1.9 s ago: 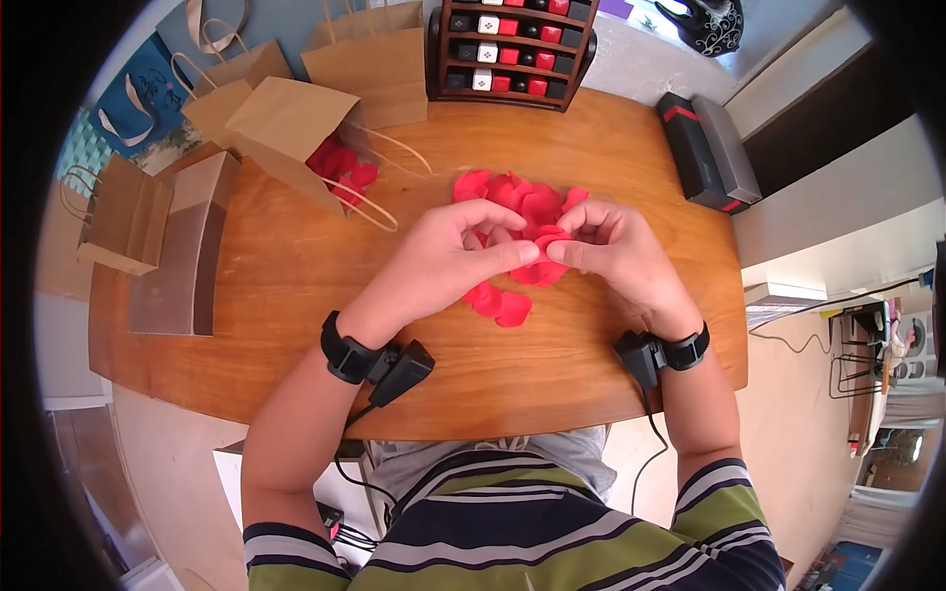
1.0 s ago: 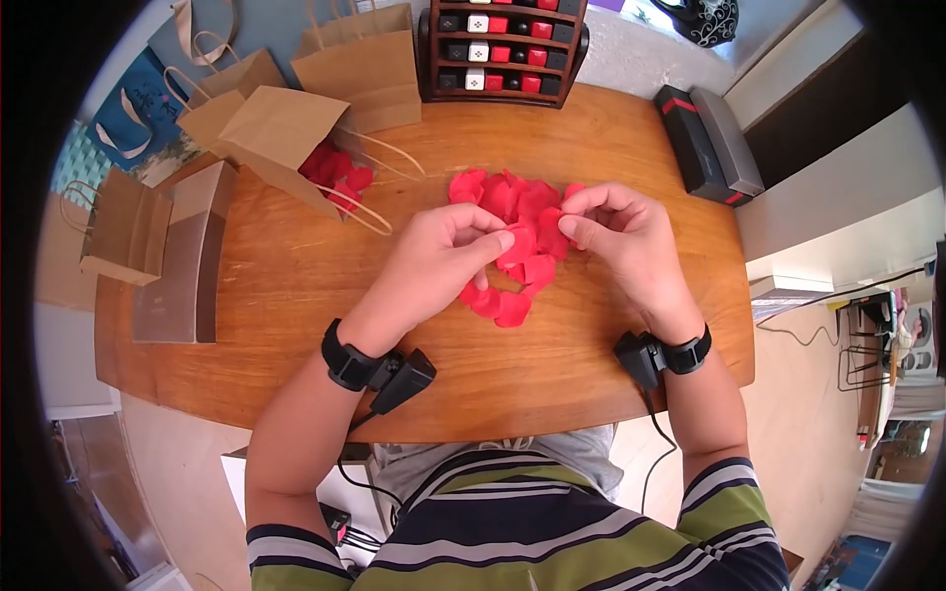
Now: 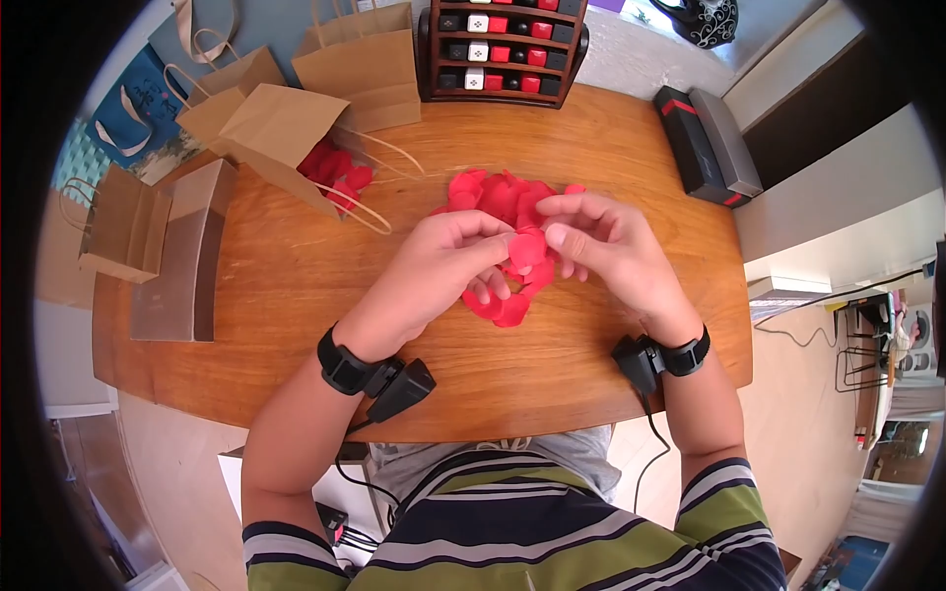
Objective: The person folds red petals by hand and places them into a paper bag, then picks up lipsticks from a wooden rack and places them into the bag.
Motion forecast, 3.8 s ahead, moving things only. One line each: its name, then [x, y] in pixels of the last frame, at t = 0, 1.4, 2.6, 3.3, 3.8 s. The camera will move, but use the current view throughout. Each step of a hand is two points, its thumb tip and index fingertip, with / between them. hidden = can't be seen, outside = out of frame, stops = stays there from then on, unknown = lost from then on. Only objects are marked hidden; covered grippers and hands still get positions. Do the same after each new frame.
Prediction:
small stack of red petals: [528, 248] [530, 254] [489, 205] [488, 210] [505, 224]
left hand: [513, 238]/[522, 246] [521, 245]/[526, 249] [487, 206]/[493, 213] [486, 209]/[493, 215] [494, 213]/[513, 228]
right hand: [546, 238]/[543, 218] [555, 252]/[545, 241] [513, 318]/[500, 281] [509, 272]/[498, 265] [535, 231]/[522, 219]

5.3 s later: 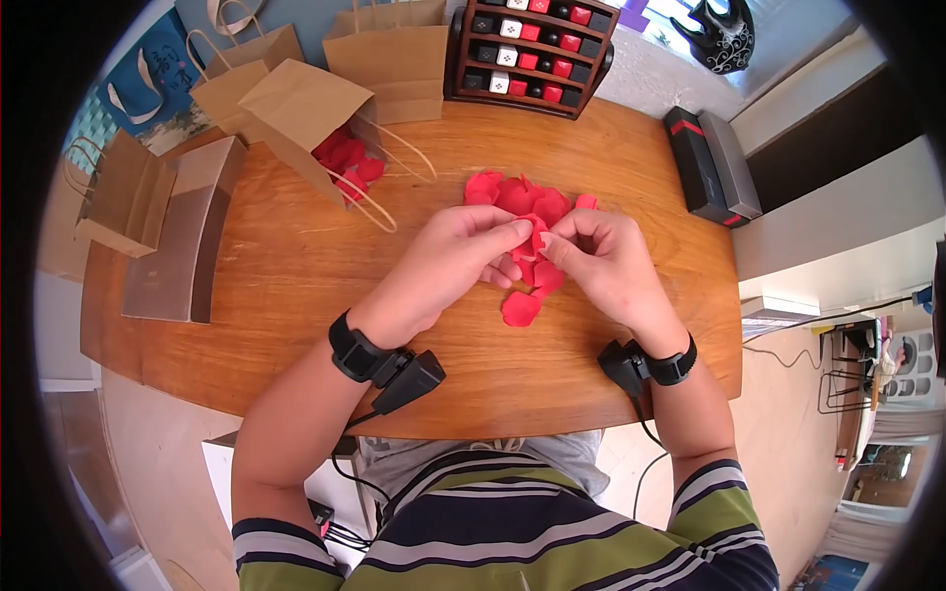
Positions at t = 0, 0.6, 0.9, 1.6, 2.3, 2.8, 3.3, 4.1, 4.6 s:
small stack of red petals: [532, 233] [514, 227] [510, 217] [512, 223] [517, 230] [535, 247] stops
single red petal: [520, 309] [520, 309] [520, 309] [548, 288] [553, 279] [551, 249] hidden hidden hidden
left hand: [525, 219]/[534, 234] [521, 223]/[524, 230] [513, 214]/[518, 219] [519, 219]/[522, 225] [524, 225]/[525, 231] [530, 241]/[536, 246] [536, 248]/[536, 250] [523, 224]/[533, 236] [530, 228]/[534, 242]
right hand: [539, 239]/[545, 252] [550, 239]/[554, 241] [534, 311]/[527, 278] [564, 291]/[574, 278] [557, 293]/[567, 276] [548, 252]/[554, 257] [548, 249]/[557, 252] [551, 241]/[556, 241] [552, 240]/[557, 237]

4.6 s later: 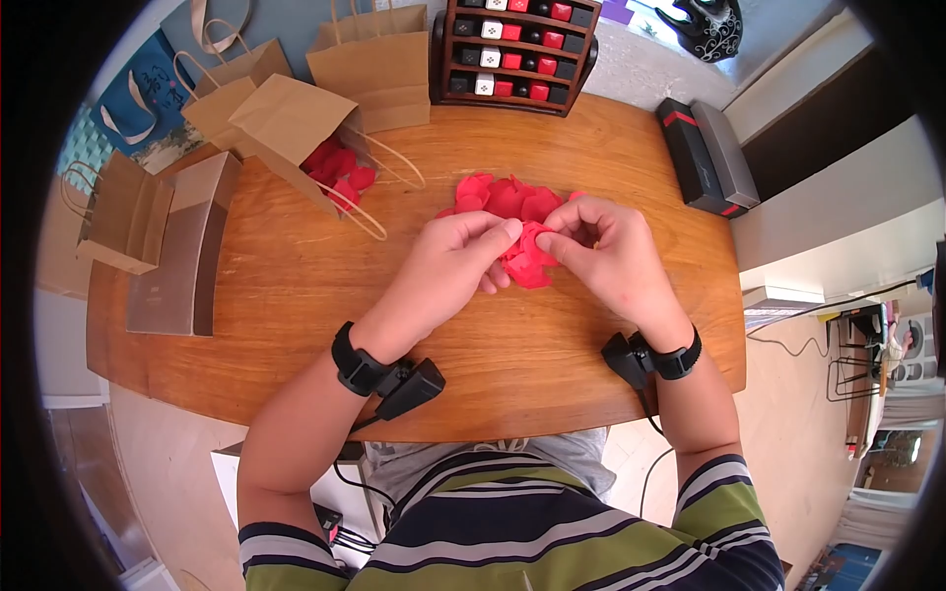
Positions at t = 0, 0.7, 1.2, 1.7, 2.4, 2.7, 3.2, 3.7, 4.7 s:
brown paper bag with red petals inside: [299, 139] [299, 139] [299, 139] [299, 139] [299, 139] [306, 139] [432, 159] [471, 172] [341, 163]
small stack of red petals: [526, 244] [523, 249] [525, 252] [526, 243] [543, 218] [528, 245] [542, 228] hidden hidden
left hand: [520, 229]/[525, 243] [529, 251]/[531, 252] [528, 248]/[531, 248] [520, 242]/[523, 239] [401, 249]/[376, 211] [425, 244]/[418, 234] [563, 315]/[552, 307] [588, 334]/[579, 324] [432, 280]/[427, 272]
right hand: [543, 239]/[548, 237] [538, 236]/[540, 245] [543, 220]/[540, 233] [539, 234]/[538, 238] [558, 212]/[557, 214] [540, 240]/[536, 247] [567, 227]/[571, 224] [558, 229]/[540, 197] [575, 182]/[569, 198]

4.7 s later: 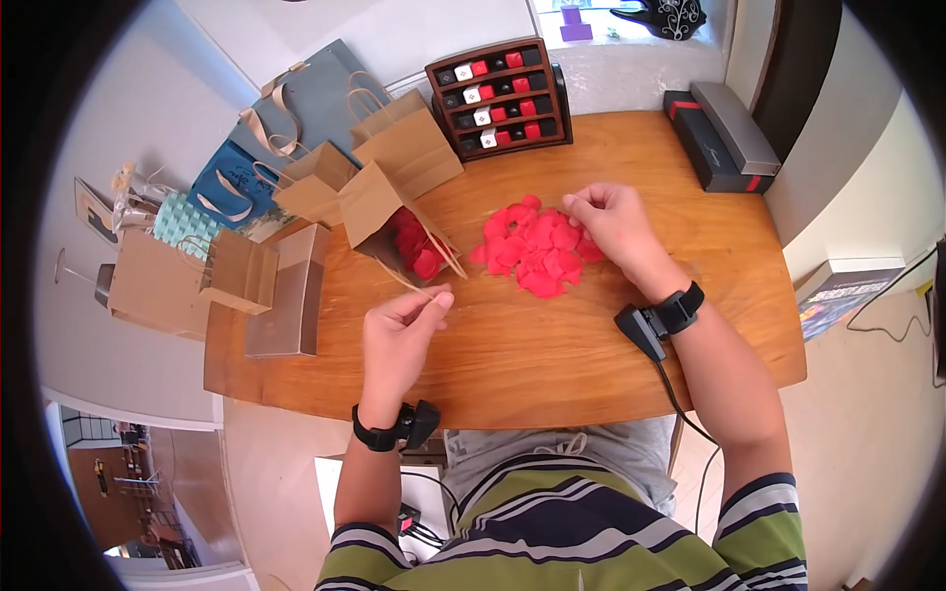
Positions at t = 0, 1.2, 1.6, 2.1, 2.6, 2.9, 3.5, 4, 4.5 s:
brown paper bag with red petals inside: [390, 225] [375, 207] stops
small stack of red petals: hidden hidden [563, 240] [574, 202] [525, 257] [532, 257] [518, 258] [533, 256] [533, 268]
left hand: [446, 296]/[450, 292] [524, 312]/[520, 299] [524, 276]/[529, 281] [526, 279]/[534, 282] [517, 261]/[526, 258] [515, 262]/[522, 270] [514, 259]/[521, 269] [512, 257]/[524, 268] [525, 267]/[532, 271]
right hand: [566, 200]/[569, 215] [578, 216]/[587, 214] [569, 245]/[578, 240] [574, 204]/[574, 200] [532, 246]/[530, 253] [544, 231]/[543, 239] [543, 231]/[556, 225] [542, 249]/[544, 255] [539, 270]/[541, 269]

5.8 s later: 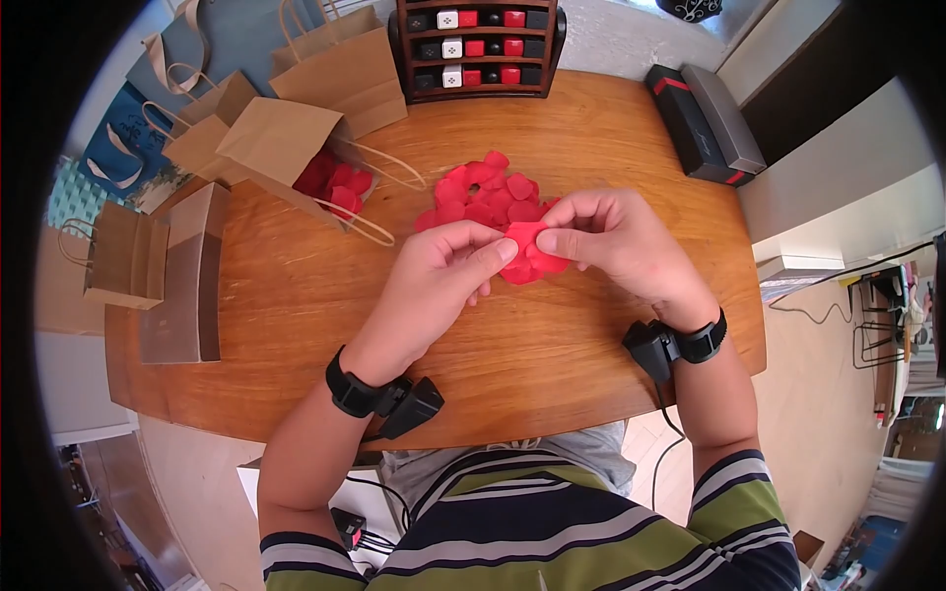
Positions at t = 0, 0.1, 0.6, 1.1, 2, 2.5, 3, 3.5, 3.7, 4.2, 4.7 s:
small stack of red petals: [528, 244] [527, 244] [522, 247] [521, 256] [520, 241] [516, 254] [518, 253] [517, 252] [519, 251] [515, 238] [495, 219]
left hand: [510, 243]/[517, 253] [510, 242]/[517, 252] [508, 237]/[514, 253] [523, 263]/[524, 265] [503, 242]/[515, 254] [513, 249]/[521, 258] [506, 247]/[518, 254] [502, 239]/[517, 251] [504, 235]/[522, 247] [503, 246]/[515, 250] [485, 227]/[497, 233]
right hand: [540, 240]/[534, 240] [542, 237]/[538, 239] [546, 227]/[550, 224] [528, 241]/[546, 244] [550, 220]/[548, 223] [528, 242]/[531, 243] [537, 249]/[528, 248] [535, 266]/[526, 253] [526, 271]/[524, 258] [542, 238]/[540, 232] [555, 262]/[558, 232]

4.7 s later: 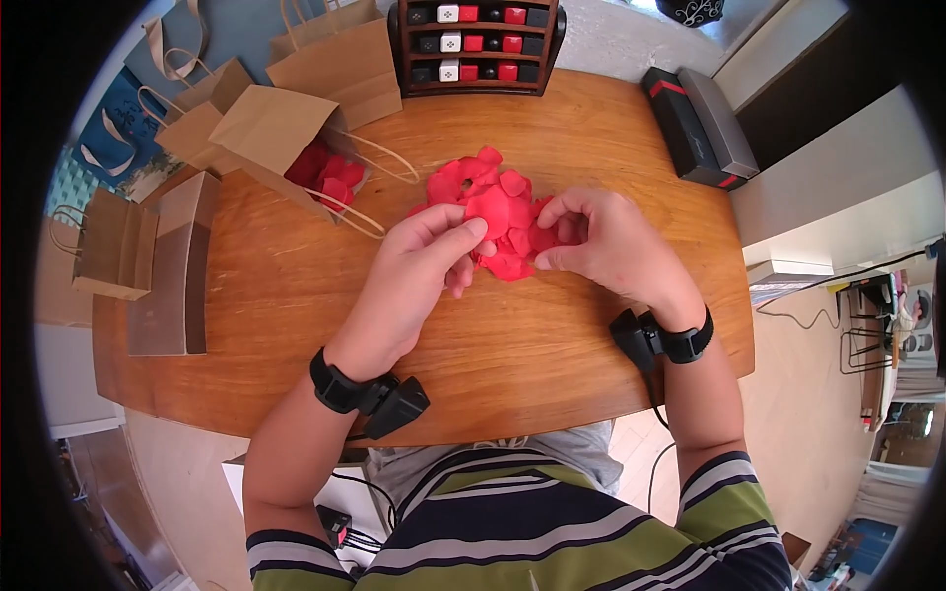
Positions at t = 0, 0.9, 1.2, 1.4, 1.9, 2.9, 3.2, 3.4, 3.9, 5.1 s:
small stack of red petals: [488, 214] [500, 232] [497, 233] [498, 233] [506, 238] [503, 235] [505, 232] [503, 229] [497, 233] [511, 237]
left hand: [478, 222]/[490, 229] [497, 235]/[512, 245] [500, 237]/[511, 249] [498, 235]/[508, 249] [503, 240]/[512, 258] [500, 245]/[510, 253] [494, 238]/[506, 250] [490, 236]/[502, 248] [496, 236]/[502, 249] [507, 242]/[515, 252]
right hand: [546, 260]/[550, 229] [524, 242]/[522, 228] [517, 255]/[510, 238] [522, 243]/[517, 228] [514, 244]/[509, 242] [546, 220]/[538, 222] [568, 214]/[572, 195] [569, 224]/[573, 192] [574, 214]/[576, 205] [530, 218]/[522, 210]

